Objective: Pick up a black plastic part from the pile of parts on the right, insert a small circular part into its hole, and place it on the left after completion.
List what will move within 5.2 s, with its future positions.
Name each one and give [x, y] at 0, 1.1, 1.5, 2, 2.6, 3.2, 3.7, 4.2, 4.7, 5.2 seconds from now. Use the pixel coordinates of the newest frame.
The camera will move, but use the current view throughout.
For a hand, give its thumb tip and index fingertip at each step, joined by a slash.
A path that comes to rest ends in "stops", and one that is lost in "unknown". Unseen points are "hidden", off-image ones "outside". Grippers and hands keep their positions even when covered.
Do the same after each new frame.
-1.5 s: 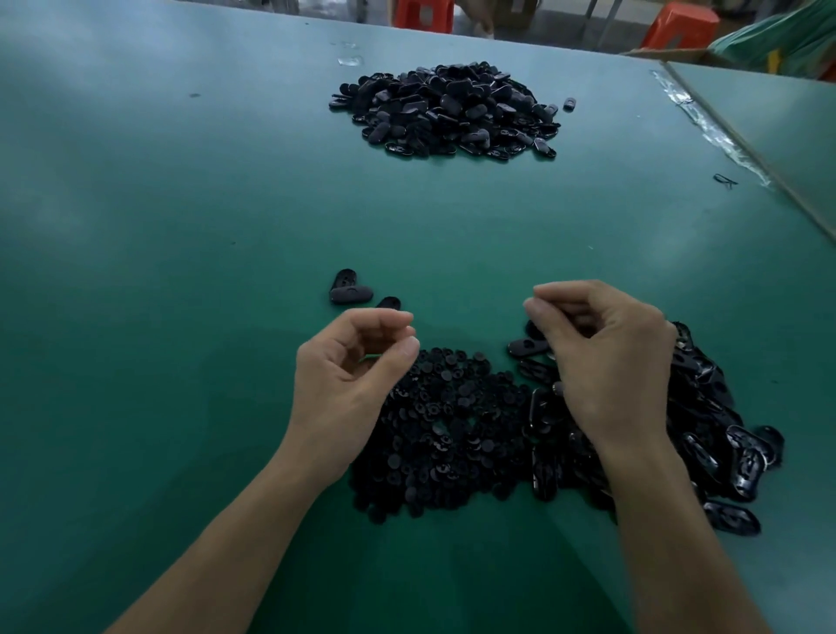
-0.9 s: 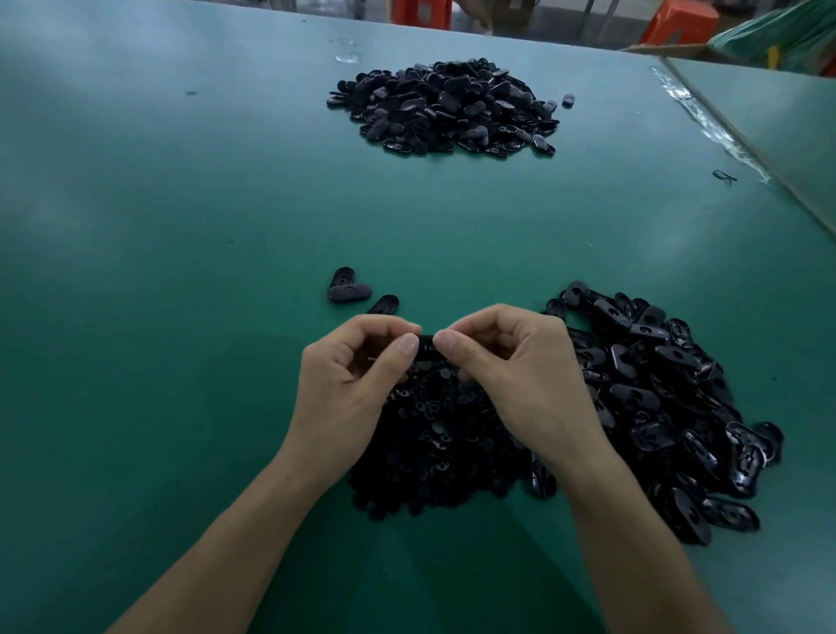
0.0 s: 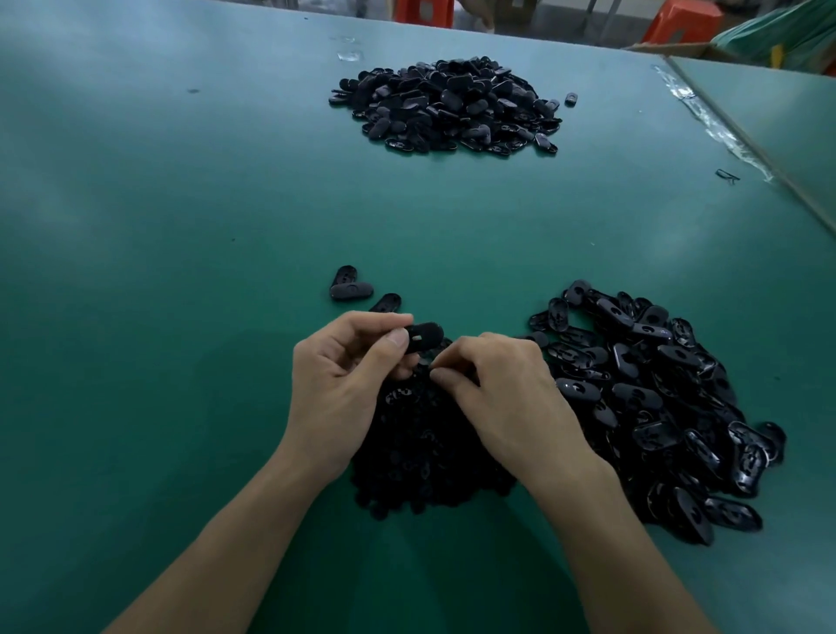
black oval plastic part: [417, 337] [423, 336] [422, 334] [420, 334] [429, 343] [425, 349] [432, 351] [422, 353] [433, 350] [433, 350]
small black round insert: hidden hidden [437, 358] [483, 335] [440, 349] hidden hidden hidden hidden hidden
left hand: [401, 328]/[411, 317] [415, 339]/[413, 323] [415, 338]/[413, 324] [413, 337]/[413, 324] [427, 353]/[424, 336] [430, 359]/[429, 343] [433, 366]/[435, 345] [435, 356]/[435, 339] [432, 360]/[430, 339] [433, 362]/[428, 333]
right hand: [432, 364]/[431, 363] [424, 372]/[436, 369] [443, 361]/[433, 357] [482, 335]/[487, 338] [443, 349]/[438, 344] [440, 348]/[423, 346] [443, 350]/[459, 349] [446, 354]/[431, 358] [443, 357]/[426, 335] [442, 358]/[441, 353]

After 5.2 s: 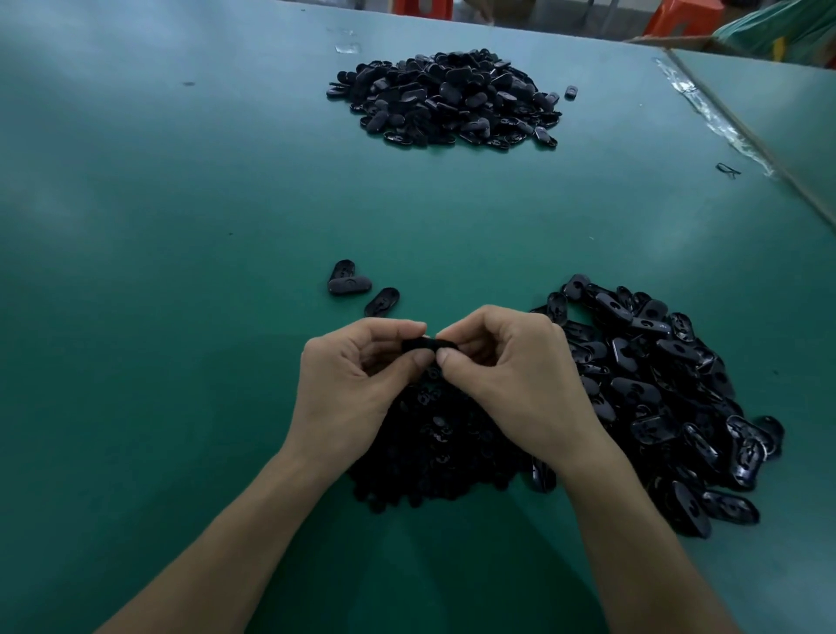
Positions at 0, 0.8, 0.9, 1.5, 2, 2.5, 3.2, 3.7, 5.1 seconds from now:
black oval plastic part: [430, 344] [385, 298] [348, 282] [308, 265] stops
black oval plastic part: hidden hidden hidden [568, 337] [526, 330] [444, 332] [425, 331] [420, 331] [412, 320]
left hand: [431, 356]/[425, 328] [376, 311]/[366, 293] [350, 307]/[345, 285] [367, 312]/[326, 255] [395, 316]/[404, 309] [414, 322]/[423, 330] [405, 327]/[403, 311] [410, 327]/[412, 310] [399, 325]/[406, 307]
right hand: [439, 352]/[438, 348] [477, 325]/[478, 281] [523, 323]/[530, 285] [551, 332]/[555, 316] [469, 320]/[482, 289] [431, 341]/[410, 313] [421, 342]/[421, 321] [432, 333]/[427, 324] [427, 370]/[424, 366]

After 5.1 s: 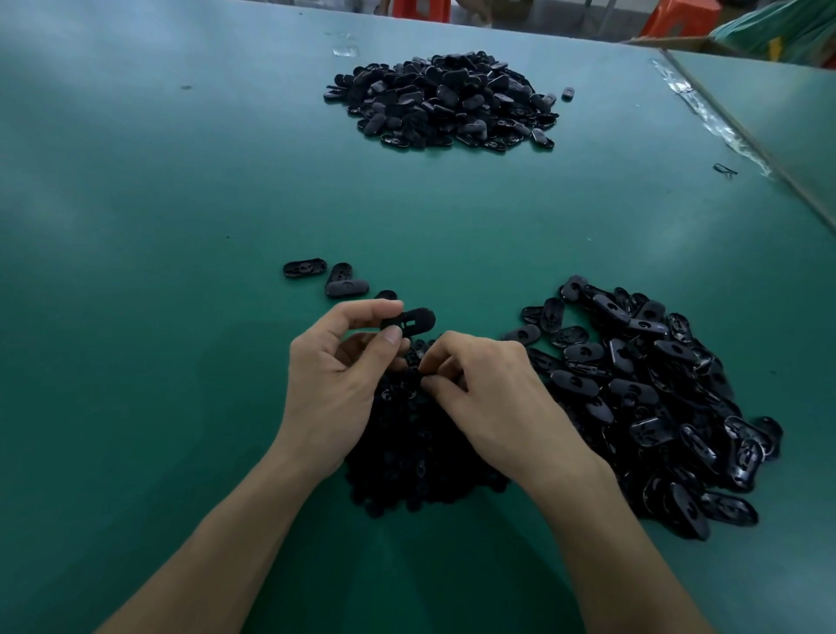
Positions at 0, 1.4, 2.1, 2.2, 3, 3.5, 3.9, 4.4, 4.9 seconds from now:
black oval plastic part: [409, 323] [411, 326] [416, 336] [416, 336] [428, 348] [418, 348] [417, 344] [419, 344] [424, 347]
left hand: [396, 328]/[403, 310] [401, 335]/[405, 314] [408, 344]/[413, 323] [410, 346]/[415, 325] [425, 359]/[436, 335] [433, 356]/[428, 333] [430, 353]/[423, 331] [421, 351]/[419, 327] [424, 357]/[426, 330]
right hand: [424, 372]/[421, 368] [437, 335]/[435, 333] [433, 346]/[431, 334] [431, 345]/[425, 332] [442, 348]/[463, 340] [440, 347]/[446, 357] [436, 356]/[440, 358] [435, 350]/[429, 334] [433, 352]/[437, 352]

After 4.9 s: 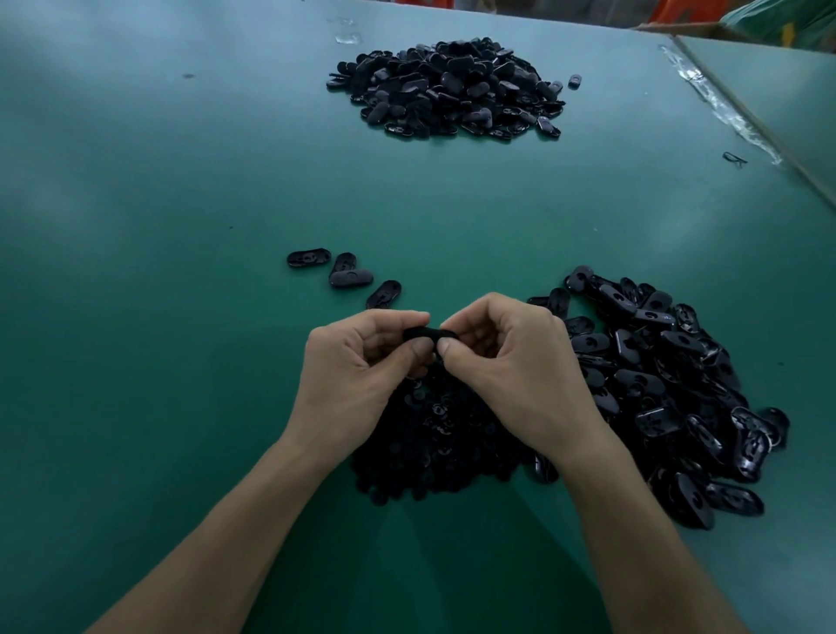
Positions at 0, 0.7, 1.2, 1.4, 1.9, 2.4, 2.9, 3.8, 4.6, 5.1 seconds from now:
black oval plastic part: [430, 335] [417, 319] [319, 268] [308, 274] stops
black oval plastic part: hidden hidden [524, 329] [533, 329] [496, 313] [413, 318] [417, 325] [425, 332] [414, 325] [418, 330]
small black round insert: hidden hidden hidden hidden hidden hidden [439, 362] [435, 329] [430, 331] hidden
left hand: [429, 346]/[431, 319] [406, 319]/[397, 302] [367, 298]/[340, 262] [374, 304]/[330, 257] [397, 307]/[397, 293] [407, 315]/[409, 300] [400, 312]/[406, 292] [417, 324]/[418, 309] [424, 333]/[414, 312] [426, 338]/[426, 317]
right hand: [438, 342]/[442, 341] [464, 326]/[450, 303] [527, 323]/[537, 289] [518, 326]/[526, 309] [496, 321]/[499, 319] [441, 369]/[450, 339] [442, 364]/[439, 363] [436, 333]/[433, 326] [435, 338]/[427, 331] [436, 331]/[428, 328]

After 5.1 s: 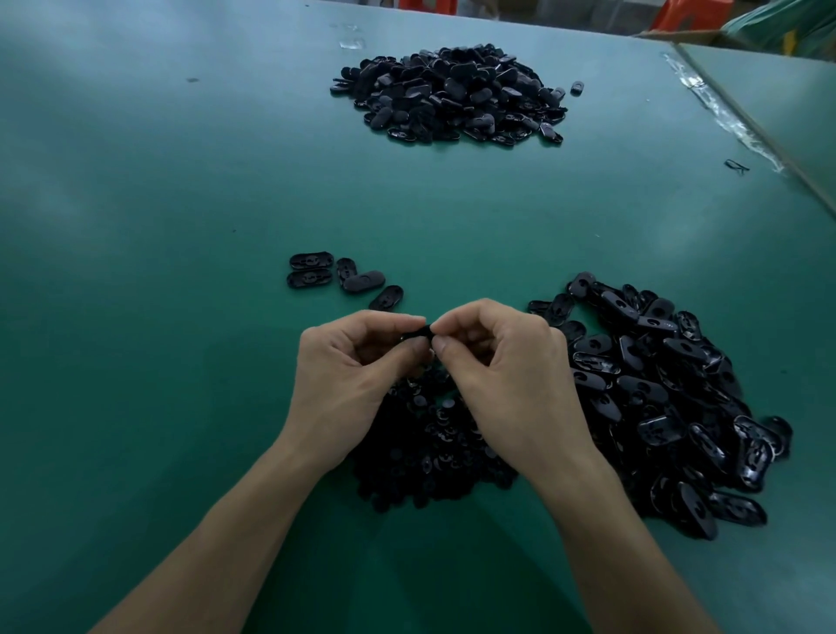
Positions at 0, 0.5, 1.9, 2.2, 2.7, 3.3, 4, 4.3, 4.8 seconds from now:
black oval plastic part: [419, 335] [420, 334] [417, 329] [427, 329] [419, 335] [412, 332] [426, 334] [432, 341] [430, 349]
left hand: [427, 343]/[428, 322] [421, 345]/[429, 318] [414, 326]/[404, 302] [417, 327]/[421, 315] [421, 345]/[423, 328] [421, 343]/[418, 322] [433, 341]/[427, 318] [434, 351]/[432, 325] [432, 354]/[431, 339]
right hand: [438, 336]/[430, 333] [439, 336]/[427, 330] [440, 323]/[431, 320] [436, 329]/[431, 327] [434, 337]/[424, 341] [427, 338]/[420, 333] [437, 342]/[433, 327] [440, 347]/[438, 342] [442, 355]/[436, 344]

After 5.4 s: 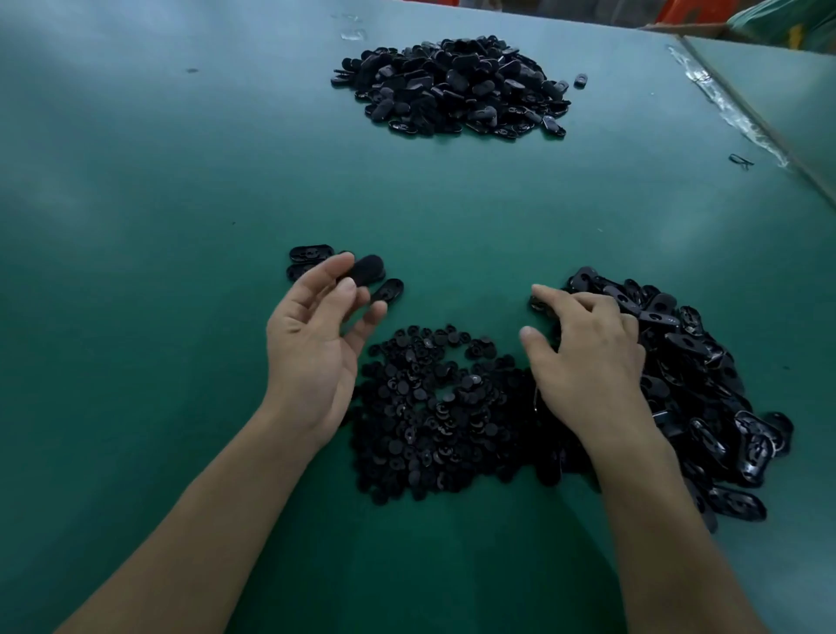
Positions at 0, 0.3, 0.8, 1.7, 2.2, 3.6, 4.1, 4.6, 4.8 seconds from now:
black oval plastic part: [362, 272] [336, 262] [332, 262] [324, 264] stops
black oval plastic part: hidden [552, 309] [556, 291] [432, 322] [419, 303] [433, 324] [437, 325] [429, 327] [431, 329]
left hand: [351, 287]/[357, 266] [362, 280]/[328, 246] [376, 293]/[330, 241] [429, 323]/[429, 299] [407, 308]/[411, 290] [428, 328]/[431, 311] [433, 331]/[437, 314] stops
right hand: [527, 325]/[537, 288] [534, 326]/[540, 308] [560, 301]/[555, 275] [446, 318]/[443, 318] [439, 337]/[447, 318] [448, 329]/[434, 318] [439, 334]/[442, 323] [446, 329]/[436, 325] [447, 330]/[437, 329]

